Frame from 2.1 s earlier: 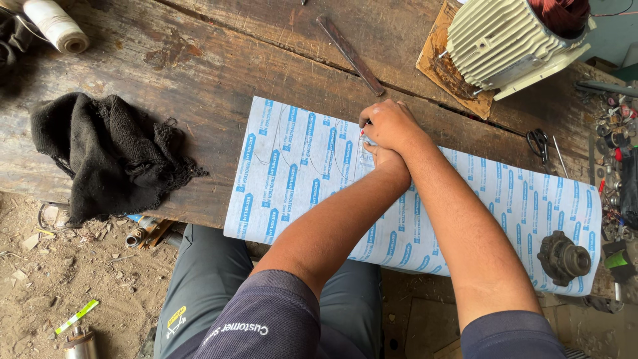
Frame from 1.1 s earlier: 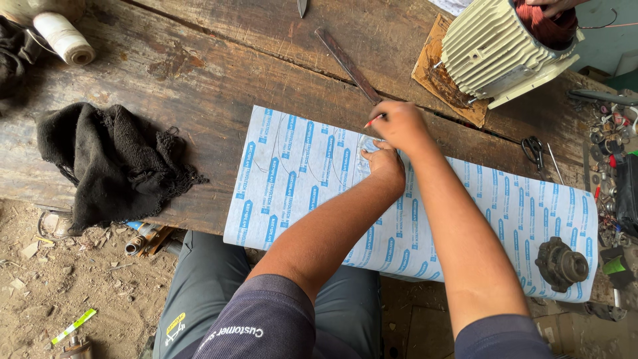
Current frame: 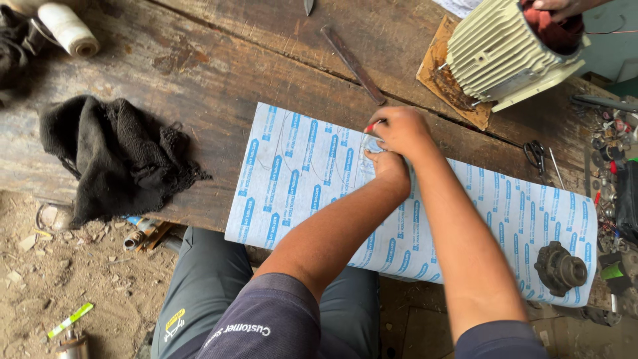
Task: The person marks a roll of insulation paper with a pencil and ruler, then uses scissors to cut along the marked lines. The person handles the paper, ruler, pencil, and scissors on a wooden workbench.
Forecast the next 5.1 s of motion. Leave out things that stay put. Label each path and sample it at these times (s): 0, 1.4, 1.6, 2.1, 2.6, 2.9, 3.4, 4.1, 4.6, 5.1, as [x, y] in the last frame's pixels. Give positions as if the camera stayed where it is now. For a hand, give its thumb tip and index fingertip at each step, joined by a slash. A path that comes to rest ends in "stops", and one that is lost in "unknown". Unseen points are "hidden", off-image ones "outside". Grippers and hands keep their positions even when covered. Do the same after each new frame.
red and black pencil: [372, 127] hidden hidden hidden hidden hidden hidden [437, 152] [365, 151] [366, 141]
small curved paper template: [372, 148] [370, 145] [370, 146] [369, 145] [370, 146] [369, 147] [368, 147] [371, 157] [374, 172] [372, 169]
left hand: [388, 181]/[390, 167] [375, 172]/[379, 161] [372, 171]/[382, 164] [370, 173]/[384, 166] [367, 174]/[378, 171] [364, 175]/[378, 173] [367, 180]/[380, 171] [387, 179]/[384, 154] [389, 181]/[395, 158] [388, 180]/[393, 159]
right hand: [381, 125]/[377, 122] [364, 189]/[376, 175] [366, 192]/[373, 184] [380, 197]/[379, 196] [393, 205]/[387, 196] [393, 204]/[386, 194] [397, 205]/[390, 193] [440, 156]/[443, 150] [370, 150]/[364, 150] [369, 144]/[365, 141]

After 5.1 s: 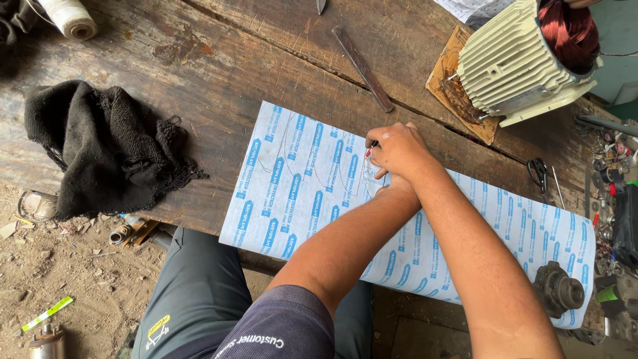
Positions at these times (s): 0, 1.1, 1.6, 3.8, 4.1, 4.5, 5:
red and black pencil: [371, 149] [399, 221] [408, 222] hidden hidden hidden hidden
steel ruler: [587, 194] [587, 194] [587, 194] [602, 180] [628, 171] [393, 200] [344, 183]
small curved paper template: [373, 177] [502, 247] stops
left hand: [390, 190]/[395, 168] [365, 251]/[378, 235] [316, 251]/[315, 238] unknown
right hand: [373, 153]/[370, 149] [383, 231]/[399, 216] [385, 234]/[400, 222] [598, 198]/[606, 195] [632, 187]/outside [387, 198]/[388, 192] [386, 215]/[384, 200]

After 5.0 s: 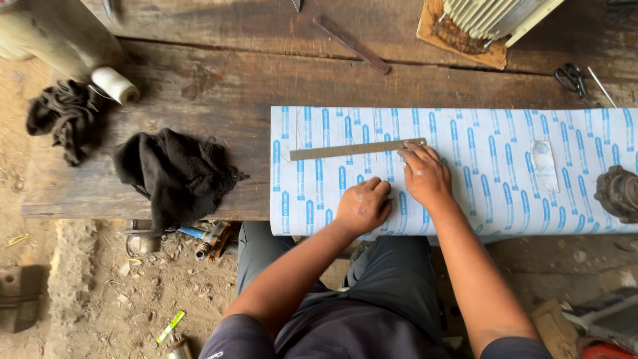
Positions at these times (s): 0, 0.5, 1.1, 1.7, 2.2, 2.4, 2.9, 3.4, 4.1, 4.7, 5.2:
steel ruler: [358, 149] [345, 153] [343, 151] [337, 153] [338, 152] [339, 153] [339, 153] [339, 154] [340, 155] [346, 157] [345, 156]
left hand: [387, 206]/[384, 195] [279, 166]/[285, 154] [269, 161]/[278, 153] stops
right hand: [405, 165]/[399, 151] [401, 172]/[403, 152] [403, 174]/[403, 155] [409, 172]/[411, 153] stops

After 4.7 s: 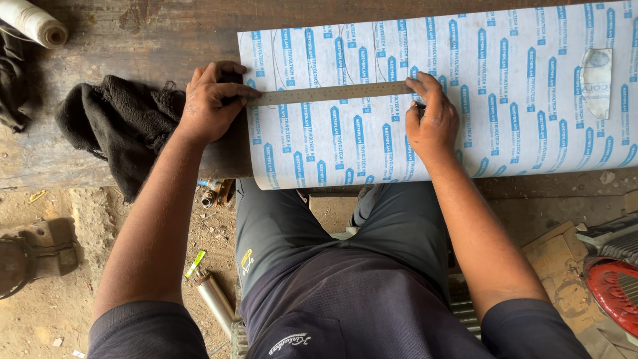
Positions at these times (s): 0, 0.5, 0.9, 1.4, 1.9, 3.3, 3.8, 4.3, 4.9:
red and black pencil: [419, 106] [418, 106] [419, 106] [417, 105] [418, 105] [418, 106] [384, 126] [268, 108] [257, 110]
left hand: [245, 101]/[256, 95] [243, 101]/[254, 93] [245, 101]/[254, 94] [245, 102]/[270, 82] [251, 105]/[298, 92] [253, 96]/[301, 98] [251, 97]/[302, 97] [263, 106]/[298, 96] [258, 108]/[302, 93]
right hand: [417, 104]/[420, 75] [417, 104]/[420, 76] [418, 104]/[420, 77] [417, 104]/[419, 77] [417, 105]/[419, 77] [418, 106]/[419, 78] [392, 111]/[383, 98] [264, 113]/[258, 104] [254, 112]/[251, 107]

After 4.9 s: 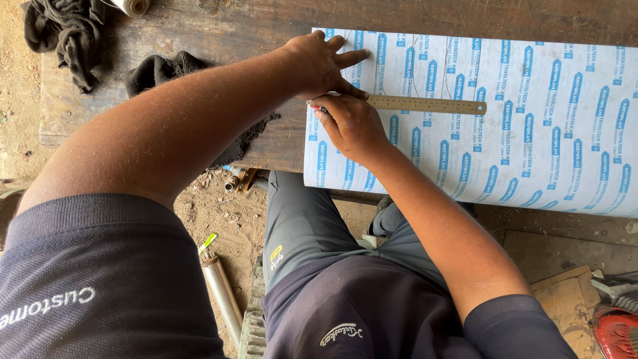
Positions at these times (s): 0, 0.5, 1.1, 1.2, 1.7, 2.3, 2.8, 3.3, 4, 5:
red and black pencil: [320, 109] [335, 108] [421, 108] [432, 108] [474, 112] [487, 112] [499, 107] [512, 104] [509, 103] [496, 112]
steel ruler: [397, 103] [397, 103] [396, 104] [396, 105] [398, 104] [398, 104] [400, 97] [431, 115] [466, 108] [471, 103]
left hand: [318, 107]/[363, 98] [321, 99]/[358, 99] [310, 97]/[362, 102] [309, 96]/[361, 102] [315, 102]/[362, 104] [312, 101]/[361, 104] [306, 99]/[361, 96] [395, 143]/[400, 143] [459, 144]/[463, 90] [465, 147]/[464, 90]
right hand: [317, 111]/[315, 105] [332, 110]/[332, 104] [422, 108]/[419, 106] [433, 109]/[429, 107] [474, 111]/[471, 110] [487, 110]/[486, 112] [504, 106]/[498, 103] [520, 101]/[511, 96] [521, 102]/[511, 97] [497, 109]/[493, 108]

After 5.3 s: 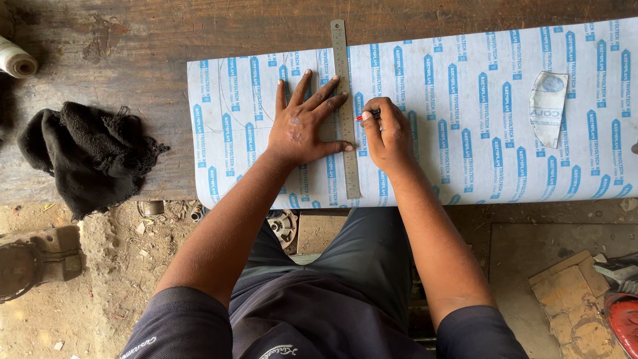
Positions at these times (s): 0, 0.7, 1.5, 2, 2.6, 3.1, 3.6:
red and black pencil: [369, 116] [368, 115] [368, 115] [367, 116] [376, 102] [423, 110] [451, 126]
steel ruler: [345, 110] [344, 109] [346, 108] [347, 108] [343, 109] [308, 108] [307, 109]
left hand: [353, 153]/[343, 96] [353, 152]/[340, 96] [353, 152]/[343, 94] [354, 152]/[343, 94] [350, 145]/[341, 93] [313, 140]/[305, 104] [299, 171]/[293, 131]
right hand: [367, 111]/[366, 111] [369, 111]/[367, 111] [368, 111]/[367, 112] [366, 113]/[366, 112] [377, 104]/[374, 94] [423, 113]/[419, 102] [412, 145]/[436, 127]

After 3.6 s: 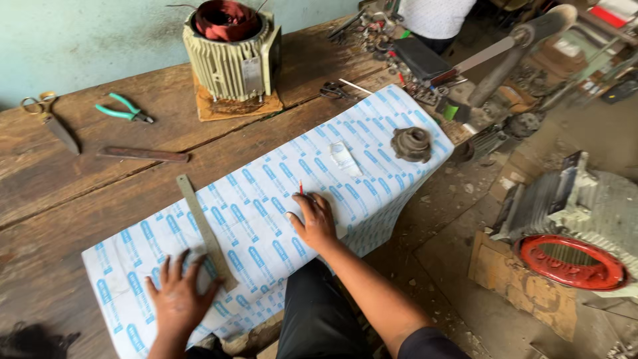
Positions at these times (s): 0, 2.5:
right hand: [289, 214]/[294, 195] [435, 110]/[439, 109]

